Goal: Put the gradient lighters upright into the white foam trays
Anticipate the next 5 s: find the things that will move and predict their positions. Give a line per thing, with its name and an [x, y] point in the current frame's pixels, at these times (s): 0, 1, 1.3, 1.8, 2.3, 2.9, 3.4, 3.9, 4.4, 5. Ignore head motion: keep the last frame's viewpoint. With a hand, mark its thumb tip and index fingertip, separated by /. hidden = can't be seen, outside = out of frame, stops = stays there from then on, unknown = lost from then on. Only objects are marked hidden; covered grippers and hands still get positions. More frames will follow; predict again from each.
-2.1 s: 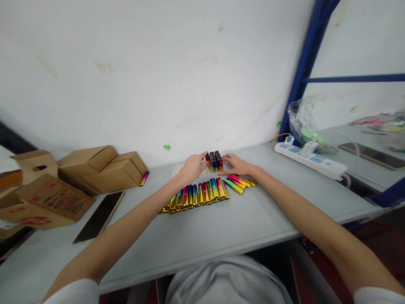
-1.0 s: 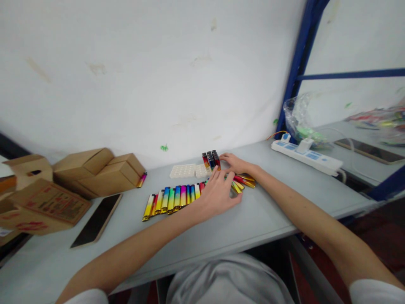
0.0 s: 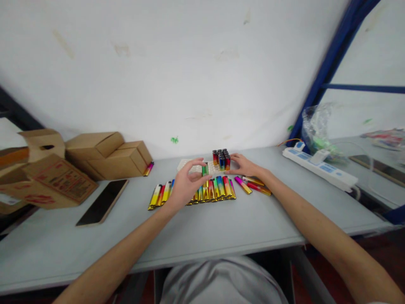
green-gold gradient lighter: [205, 172] [197, 180] [198, 179] [208, 155] [214, 157] stops
magenta-gold gradient lighter: [243, 185] [243, 185] [243, 185] [243, 185] [243, 185] [243, 185] [243, 185] [242, 178] [240, 177] [235, 176]
left hand: [212, 176]/[206, 166] [205, 176]/[197, 188] [207, 175]/[200, 186] [213, 159]/[213, 156] [217, 160]/[214, 156] [217, 163]/[213, 153] [247, 190]/[240, 179] [251, 189]/[247, 180] [248, 184]/[247, 178] [239, 162]/[233, 159]

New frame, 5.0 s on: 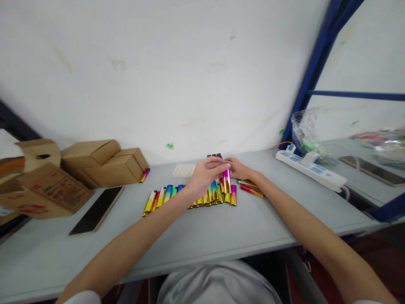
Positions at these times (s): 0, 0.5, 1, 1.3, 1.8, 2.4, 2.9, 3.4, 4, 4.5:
magenta-gold gradient lighter: [227, 180] [189, 180] [190, 182] [189, 182] [189, 171] [210, 164] stops
left hand: [230, 166]/[225, 163] [192, 166]/[193, 172] [198, 177]/[191, 188] [193, 179]/[190, 190] [197, 167]/[199, 173] [213, 165]/[211, 160] [214, 167]/[209, 163] [213, 169]/[207, 164] [249, 196]/[254, 196] [248, 195]/[252, 194]

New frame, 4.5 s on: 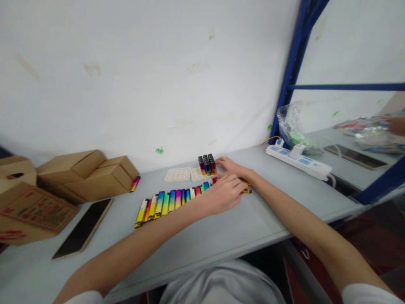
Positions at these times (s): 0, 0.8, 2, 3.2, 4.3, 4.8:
red-gold gradient lighter: [244, 190] [194, 176] [184, 182] [203, 165] stops
left hand: [241, 194]/[245, 192] [196, 179]/[196, 171] [183, 174]/[182, 189] [209, 166]/[205, 164] [231, 183]/[232, 180] [237, 187]/[242, 185]

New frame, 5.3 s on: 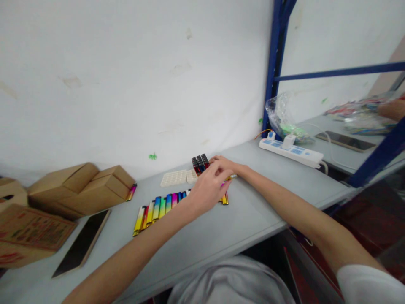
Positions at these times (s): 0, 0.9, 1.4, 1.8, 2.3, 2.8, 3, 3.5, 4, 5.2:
white-gold gradient lighter: [230, 177] [190, 180] [181, 186] [180, 188] [178, 170] [192, 166] [193, 167] [189, 169] stops
magenta-gold gradient lighter: [225, 198] [225, 198] [225, 198] [225, 198] [225, 198] [225, 198] [225, 198] [225, 198] [225, 195] [183, 182]
left hand: [228, 180]/[232, 177] [194, 184]/[193, 175] [188, 179]/[183, 195] [187, 183]/[182, 197] [183, 166]/[183, 169] [194, 164]/[193, 162] [194, 166]/[193, 162] [189, 170]/[189, 164] [232, 208]/[232, 187] [188, 181]/[189, 178]

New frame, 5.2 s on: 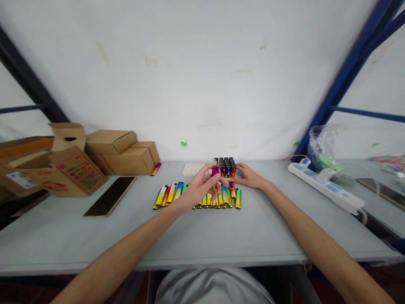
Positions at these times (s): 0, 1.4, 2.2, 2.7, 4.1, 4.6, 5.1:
magenta-gold gradient lighter: [215, 176] [208, 161] [215, 166] stops
green-gold gradient lighter: [239, 198] [239, 198] [239, 198] [239, 198] [248, 199] [247, 188] [216, 185]
left hand: [223, 176]/[220, 174] [214, 159]/[213, 160] [217, 165]/[216, 161] [216, 166]/[216, 158] [250, 206]/[256, 202] [255, 195]/[252, 192] [220, 173]/[217, 192]

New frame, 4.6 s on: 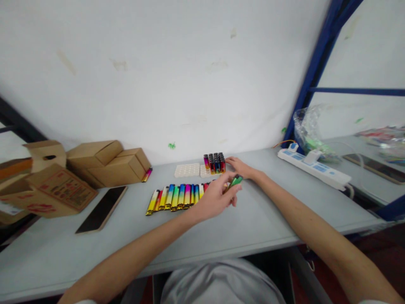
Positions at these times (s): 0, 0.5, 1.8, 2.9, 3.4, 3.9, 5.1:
green-gold gradient lighter: [235, 182] [206, 183] [199, 163] [205, 162] stops
red-gold gradient lighter: [224, 185] [224, 185] [224, 185] [224, 185] [224, 185] [233, 185] [233, 180]
left hand: [242, 188]/[240, 185] [206, 171]/[206, 190] [204, 159]/[204, 157] [209, 166]/[207, 159] [215, 174]/[215, 169] [236, 187]/[229, 179] [239, 191]/[240, 178]

